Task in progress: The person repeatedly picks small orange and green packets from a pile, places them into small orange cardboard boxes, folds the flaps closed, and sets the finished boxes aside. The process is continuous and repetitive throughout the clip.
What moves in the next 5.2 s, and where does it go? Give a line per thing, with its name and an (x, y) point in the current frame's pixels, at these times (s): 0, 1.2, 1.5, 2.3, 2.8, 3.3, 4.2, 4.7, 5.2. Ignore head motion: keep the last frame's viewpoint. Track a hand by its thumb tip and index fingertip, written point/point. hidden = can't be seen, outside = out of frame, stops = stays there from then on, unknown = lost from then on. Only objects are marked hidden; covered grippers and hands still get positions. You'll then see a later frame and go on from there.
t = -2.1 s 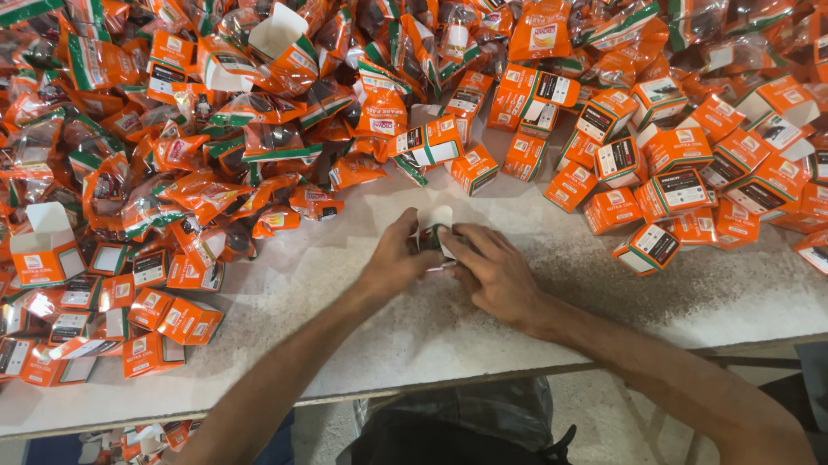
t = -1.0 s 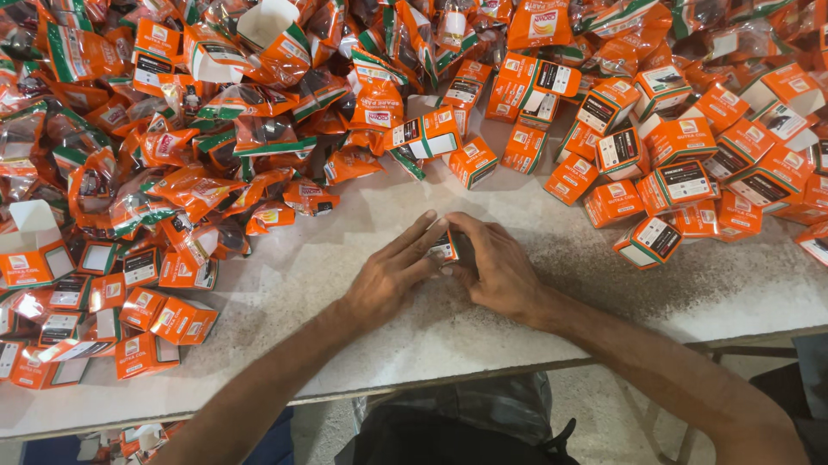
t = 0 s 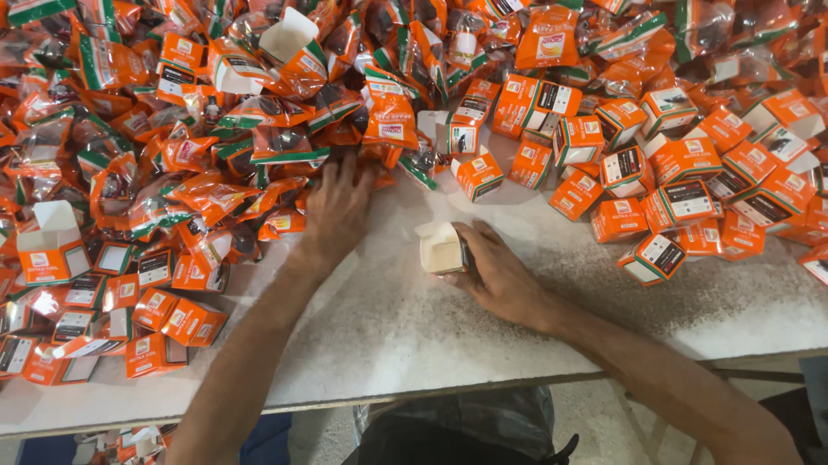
small orange cardboard box: (444, 252) (449, 250) (450, 250) (452, 258) (452, 257) (529, 198) (707, 61) stops
small orange cardboard box: (477, 174) (477, 174) (477, 174) (477, 174) (477, 174) (494, 177) (461, 255) (451, 245) (448, 242)
orange and green packet: (360, 174) (452, 243) (451, 243) hidden hidden hidden hidden hidden hidden
orange and green packet: (419, 165) (419, 165) (419, 165) (419, 165) (419, 165) (419, 165) (449, 242) (451, 241) (444, 239)
left hand: (368, 197)/(375, 167) (444, 251)/(427, 228) (452, 242)/(441, 235) (447, 279)/(456, 247) (440, 284)/(451, 268) (488, 214)/(496, 181) (441, 258)/(441, 246) (439, 243)/(426, 217) (428, 244)/(437, 230)
right hand: (449, 275)/(457, 222) (454, 284)/(456, 235) (453, 278)/(464, 229) (464, 278)/(479, 245) (462, 280)/(463, 229) (505, 218)/(537, 164) (473, 272)/(460, 226) (460, 269)/(463, 222) (466, 266)/(451, 231)

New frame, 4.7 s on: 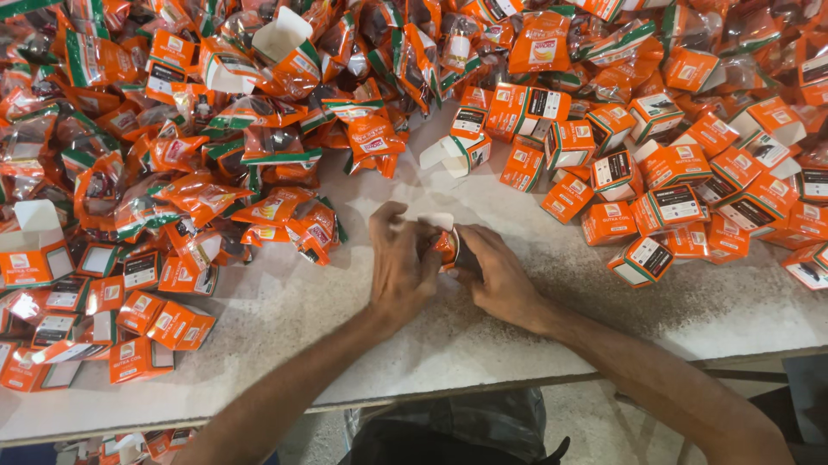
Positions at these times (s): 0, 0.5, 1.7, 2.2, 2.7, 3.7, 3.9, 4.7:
small orange cardboard box: (442, 248) (439, 245) (476, 217) (647, 129) stops
small orange cardboard box: (464, 154) (464, 154) (464, 154) (460, 232) (452, 241) (444, 240) stops
orange and green packet: (374, 137) (374, 137) (374, 137) (374, 137) (378, 128) (448, 237) (447, 240) (440, 243)
left hand: (430, 246)/(418, 220) (419, 247)/(429, 233) (444, 243)/(446, 221) (432, 217)/(449, 196) (370, 153)/(362, 125) (436, 238)/(431, 224) (436, 237)/(420, 210) (423, 230)/(431, 233)
right hand: (452, 272)/(455, 225) (458, 269)/(443, 234) (477, 232)/(488, 194) (462, 249)/(473, 199) (452, 265)/(458, 223) (446, 274)/(451, 227) (452, 274)/(455, 226) (458, 272)/(447, 229)

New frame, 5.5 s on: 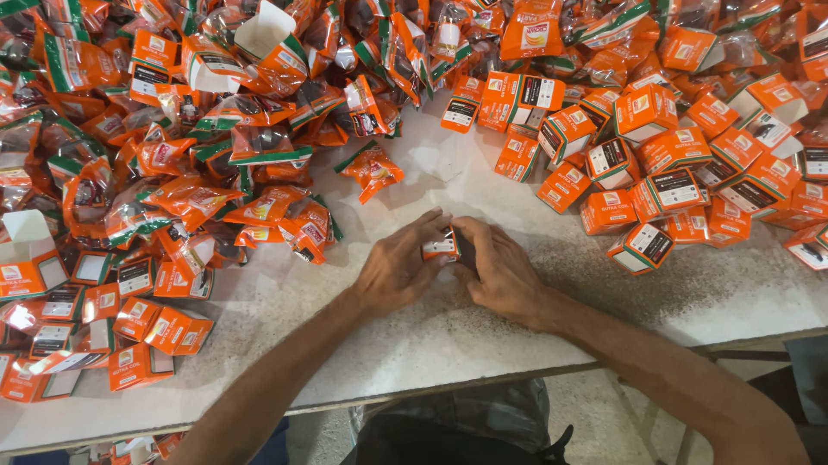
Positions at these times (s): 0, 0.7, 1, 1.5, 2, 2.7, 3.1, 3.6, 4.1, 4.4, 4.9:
small orange cardboard box: (459, 114) (459, 114) (495, 88) (476, 118) (478, 111) (457, 228) (452, 226) (446, 223) (445, 225) (447, 228) (454, 230)
orange and green packet: (371, 169) (371, 169) (371, 169) (371, 169) (371, 169) (405, 184) (449, 230) (446, 221) (443, 225) hidden hidden
small orange cardboard box: (640, 248) (640, 248) (643, 247) (713, 218) hidden hidden hidden hidden hidden hidden hidden
small orange cardboard box: (564, 186) (564, 186) (563, 188) (635, 181) (601, 151) stops
small orange cardboard box: (608, 211) (608, 211) (608, 211) (668, 201) (630, 177) stops
small orange cardboard box: (669, 194) (669, 194) (669, 194) (742, 165) (695, 144) stops
left hand: (442, 264)/(442, 241) (440, 241)/(440, 218) (548, 227)/(526, 119) (651, 225)/(602, 114) (475, 156)/(482, 126) (397, 199)/(411, 168) (433, 247)/(442, 224) (454, 223)/(427, 193) (427, 221)/(443, 216) (442, 221)/(441, 206) (454, 248)/(455, 232)
right hand: (458, 270)/(461, 218) (458, 273)/(454, 217) (568, 270)/(640, 211) (663, 234)/(790, 166) (624, 232)/(725, 189) (460, 256)/(468, 211) (456, 256)/(457, 215) (454, 256)/(456, 212) (458, 258)/(446, 213) (451, 261)/(452, 226) (457, 259)/(466, 195)

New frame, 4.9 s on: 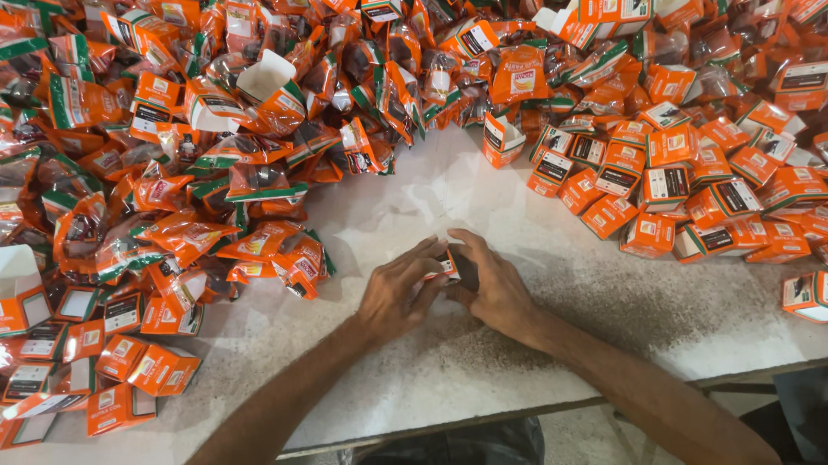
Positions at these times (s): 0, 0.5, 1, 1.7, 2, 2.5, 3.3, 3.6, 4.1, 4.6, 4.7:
small orange cardboard box: (442, 266) (463, 265) (635, 99) stops
small orange cardboard box: (502, 141) (502, 141) (511, 170) (445, 256) (446, 259) (449, 257) (447, 260) (442, 263) (448, 269) stops
orange and green packet: (364, 147) (364, 147) (364, 147) (349, 174) (447, 264) (449, 254) (443, 258) hidden hidden hidden hidden
left hand: (443, 282)/(444, 266) (446, 286)/(449, 273) (488, 198)/(502, 176) (349, 200)/(349, 168) (430, 276)/(442, 260) (443, 252)/(443, 232) (428, 249)/(435, 250) (429, 254)/(429, 239) (442, 279)/(441, 264) (432, 294)/(444, 283) (428, 287)/(437, 274)
right hand: (446, 292)/(454, 231) (456, 276)/(456, 220) (519, 223)/(555, 169) (459, 284)/(456, 242) (458, 290)/(454, 247) (454, 291)/(452, 245) (455, 292)/(451, 259) (459, 292)/(451, 269) (458, 289)/(468, 258) (455, 293)/(456, 256) (456, 286)/(454, 254)

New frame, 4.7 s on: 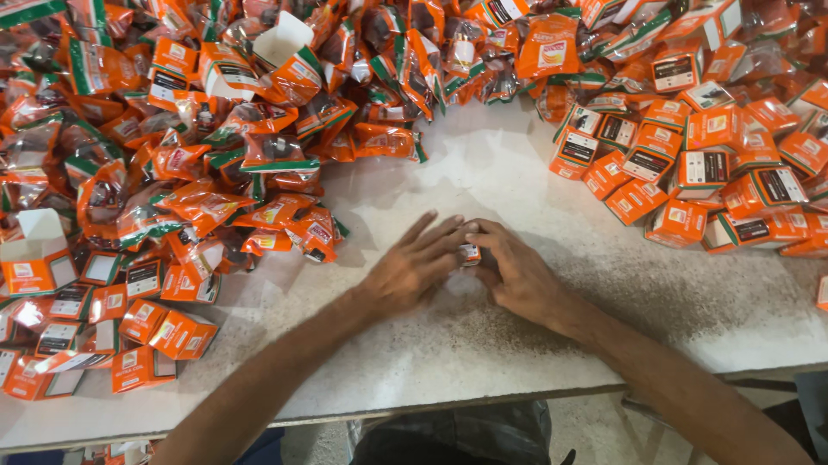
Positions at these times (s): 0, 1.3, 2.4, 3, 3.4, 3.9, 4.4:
small orange cardboard box: (291, 62) (473, 237) (460, 243) (454, 258) (444, 267) (588, 165) (607, 106)
small orange cardboard box: hidden hidden hidden hidden (365, 85) (423, 184) (474, 271)
orange and green packet: (387, 143) (428, 197) (453, 238) hidden hidden hidden hidden
orange and green packet: hidden hidden hidden (436, 224) (436, 224) (436, 224) (427, 303)
left hand: (442, 266)/(452, 253) (433, 209)/(436, 180) (454, 231)/(455, 231) (447, 273)/(454, 245) (437, 287)/(437, 277) (355, 142)/(364, 114) (449, 239)/(440, 213)
right hand: (471, 266)/(471, 233) (472, 261)/(486, 220) (465, 268)/(469, 229) (461, 277)/(481, 246) (448, 289)/(467, 252) (490, 234)/(551, 202) (469, 255)/(496, 210)

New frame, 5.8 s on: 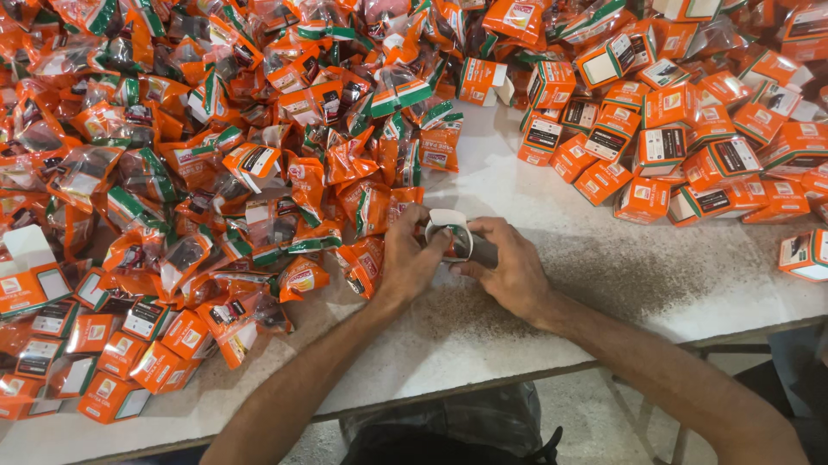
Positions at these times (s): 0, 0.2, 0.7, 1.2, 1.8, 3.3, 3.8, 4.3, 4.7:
small orange cardboard box: (483, 81) (483, 81) (483, 81) (483, 81) (484, 110) (453, 251) (441, 253) (447, 260) (453, 257)
orange and green packet: (386, 207) (386, 207) (386, 207) (386, 207) (386, 207) (453, 248) (440, 242) hidden hidden
left hand: (450, 230)/(440, 218) (444, 239)/(440, 227) (450, 251)/(454, 225) (456, 275)/(453, 257) (518, 127)/(520, 112) (447, 252)/(441, 233) (449, 252)/(439, 237) (445, 245)/(448, 222) (448, 266)/(448, 248)
right hand: (455, 270)/(472, 223) (460, 270)/(460, 230) (460, 267)/(478, 238) (459, 269)/(469, 225) (535, 178)/(600, 125) (454, 280)/(455, 234) (457, 276)/(454, 235) (463, 276)/(464, 243) (456, 274)/(478, 235)

